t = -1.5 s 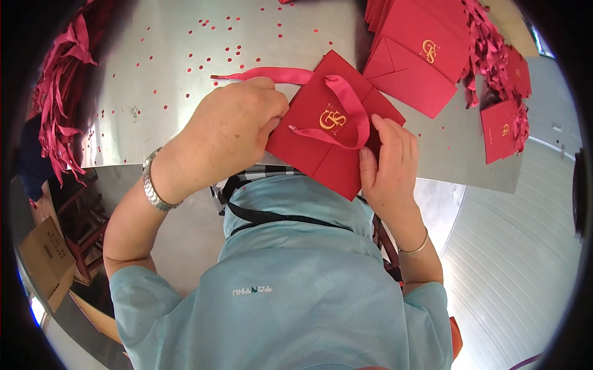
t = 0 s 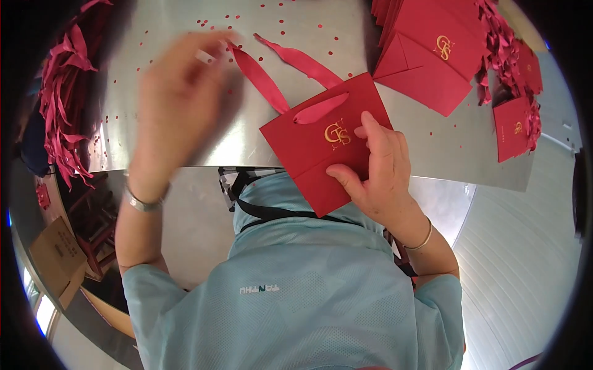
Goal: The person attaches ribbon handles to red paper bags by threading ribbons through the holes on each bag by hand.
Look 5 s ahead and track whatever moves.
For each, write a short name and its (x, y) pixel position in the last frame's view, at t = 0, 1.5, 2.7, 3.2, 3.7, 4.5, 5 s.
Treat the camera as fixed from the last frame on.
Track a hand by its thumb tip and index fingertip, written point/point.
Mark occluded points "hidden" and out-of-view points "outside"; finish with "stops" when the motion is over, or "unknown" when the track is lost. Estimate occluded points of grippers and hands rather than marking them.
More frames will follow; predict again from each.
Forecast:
red paper bag with gold logo: (329, 143) (221, 105) (270, 127) (264, 133) (270, 144) (272, 131) (275, 129)
pink ribbon: (320, 108) outside (231, 27) (234, 30) (234, 30) (216, 26) (229, 36)
pink ribbon: hidden (498, 69) (419, 137) (409, 132) (423, 132) (293, 88) (287, 86)
left hand: (219, 58)/(228, 36) (144, 49)/(158, 33) (252, 76)/(253, 64) (244, 75)/(252, 69) (247, 80)/(258, 68) (238, 71)/(250, 62) (149, 96)/(152, 75)
right hand: (332, 168)/(362, 114) (490, 91)/(489, 78) (287, 75)/(290, 71) (280, 80)/(289, 80) (274, 79)/(286, 78) (284, 107)/(290, 64) (283, 110)/(286, 68)

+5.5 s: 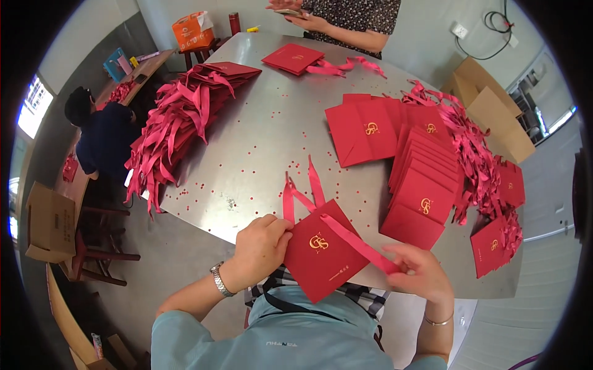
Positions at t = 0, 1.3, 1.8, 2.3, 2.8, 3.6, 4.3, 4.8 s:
red paper bag with gold logo: (324, 252) (337, 230) (329, 229) (325, 231) (325, 234) (329, 236) (338, 227) (337, 229)
pink ribbon: (315, 183) (323, 173) (311, 183) (308, 183) (305, 188) (300, 190) (303, 189) (305, 188)
pink ribbon: (354, 240) (348, 203) (342, 206) (338, 201) (338, 205) (335, 202) (346, 216) (348, 216)
left hand: (287, 234)/(288, 227) (308, 217)/(307, 208) (297, 222)/(301, 216) (298, 218)/(303, 214) (294, 221)/(301, 215) (296, 224)/(305, 220) (299, 240)/(306, 237) (305, 235)/(307, 232)
right hand: (385, 282)/(383, 249) (322, 231)/(325, 225) (317, 233)/(322, 231) (315, 224)/(320, 228) (317, 232)/(323, 235) (316, 232)/(321, 234) (311, 243)/(321, 243) (317, 252)/(325, 243)

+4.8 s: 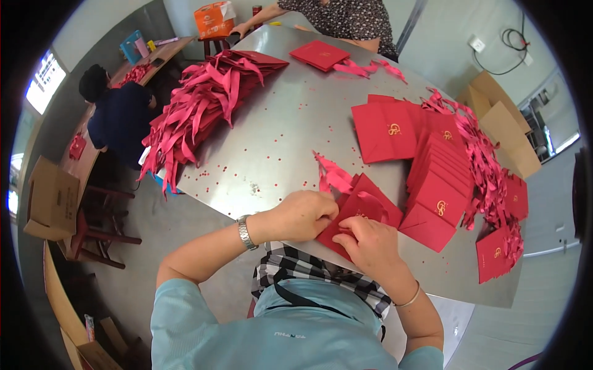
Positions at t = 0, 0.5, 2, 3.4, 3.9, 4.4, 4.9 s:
red paper bag with gold logo: (359, 215) (349, 207) (345, 207) (488, 248) stops
pink ribbon: (329, 174) (322, 155) (311, 157) hidden hidden hidden hidden
pink ribbon: (372, 202) (372, 203) (325, 190) (504, 239) stops
pink ribbon: hidden hidden hidden hidden hidden (479, 231) (415, 212)
left hand: (324, 220)/(327, 218) (304, 199)/(309, 198) (298, 226)/(288, 216) (415, 186)/(427, 166) (425, 183)/(430, 174) (436, 200)/(437, 196) (432, 205)/(435, 198)
right hand: (336, 237)/(345, 229) (353, 246)/(392, 203) (340, 251)/(358, 216) (484, 251)/(493, 245) (465, 219)/(466, 214) (497, 202)/(502, 183) (404, 216)/(394, 191)

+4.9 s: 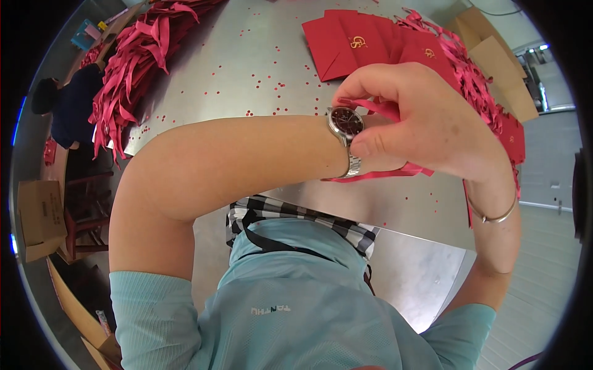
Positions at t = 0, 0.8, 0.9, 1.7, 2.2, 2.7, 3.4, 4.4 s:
red paper bag with gold logo: (414, 137) (404, 121) (414, 130) (379, 129) (335, 159) (333, 162) (337, 168) (338, 167)
pink ribbon: (385, 139) (363, 152) (357, 155) (364, 178) (363, 224) (365, 207) (366, 204) (368, 198)
left hand: (413, 132)/(416, 124) (399, 118)/(404, 105) (387, 107)/(394, 95) (368, 98)/(369, 83) (331, 122)/(332, 111) (331, 131)/(339, 127) (336, 135)/(345, 128) (333, 132)/(344, 124)
right hand: (368, 144)/(351, 111) (335, 144)/(338, 110) (334, 149)/(345, 121) (350, 163)/(356, 154) (344, 164)/(344, 160) (359, 146)/(360, 138) (355, 136)/(363, 140) (356, 130)/(357, 131)

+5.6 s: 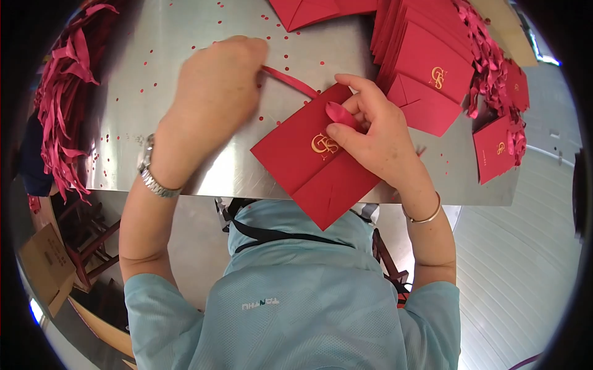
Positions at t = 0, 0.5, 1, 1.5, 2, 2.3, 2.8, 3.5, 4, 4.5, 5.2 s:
red paper bag with gold logo: (324, 155) (328, 158) (321, 153) (311, 133) (312, 138) (300, 137) (294, 134) (297, 139) (297, 139) (292, 133) (288, 138)
pink ribbon: (335, 111) (336, 114) (333, 121) (332, 111) (313, 121) (307, 92) (306, 89) (306, 89) (309, 89) (307, 83) (306, 83)
left hand: (250, 70)/(248, 67) (281, 149)/(278, 127) (269, 145)/(261, 127) (254, 127)/(246, 115) (250, 129)/(258, 109) (247, 131)/(253, 119) (239, 129)/(255, 121) (247, 134)/(252, 118) (242, 134)/(247, 122) (238, 132)/(253, 120) (240, 130)/(258, 115)
right hand: (329, 132)/(340, 83) (358, 129)/(359, 89) (409, 175)/(412, 158) (408, 200)/(406, 181) (361, 238)/(356, 225) (288, 144)/(284, 133) (270, 133)/(280, 132) (283, 127)/(289, 125) (276, 138)/(282, 134) (270, 125)/(290, 134) (270, 123)/(281, 124)

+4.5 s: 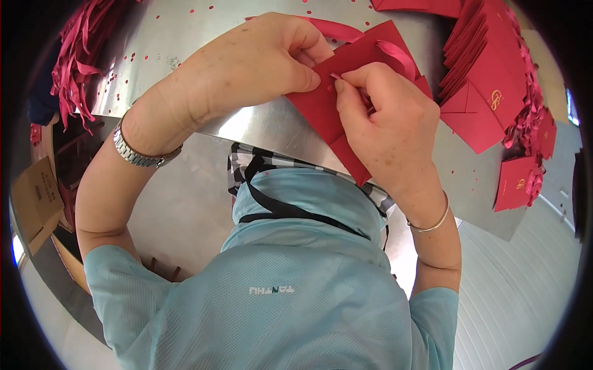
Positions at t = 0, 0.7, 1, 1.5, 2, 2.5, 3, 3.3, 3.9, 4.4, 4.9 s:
red paper bag with gold logo: (359, 100) (354, 102) (357, 100) (348, 103) (345, 105) (343, 109) (339, 102) (348, 95) (361, 101) (356, 104) (356, 106)
pink ribbon: (397, 55) (396, 55) (394, 52) (392, 52) (391, 53) (394, 54) (375, 45) (355, 30) (389, 69) (387, 90) (327, 75)
left hand: (302, 79)/(320, 73) (306, 78)/(328, 70) (308, 78)/(324, 69) (312, 73)/(316, 73) (305, 75)/(307, 77) (303, 71)/(314, 73) (313, 68)/(321, 70) (314, 66)/(327, 69) (294, 77)/(305, 77) (276, 81)/(287, 80) (174, 26)/(182, 9)
right hand: (343, 83)/(363, 98) (344, 80)/(356, 85) (349, 83)/(358, 85) (357, 84)/(362, 85) (348, 83)/(355, 82) (341, 85)/(348, 86) (341, 78)/(353, 84) (331, 79)/(348, 72) (348, 117)/(359, 81) (355, 156)/(427, 90) (354, 157)/(400, 94)

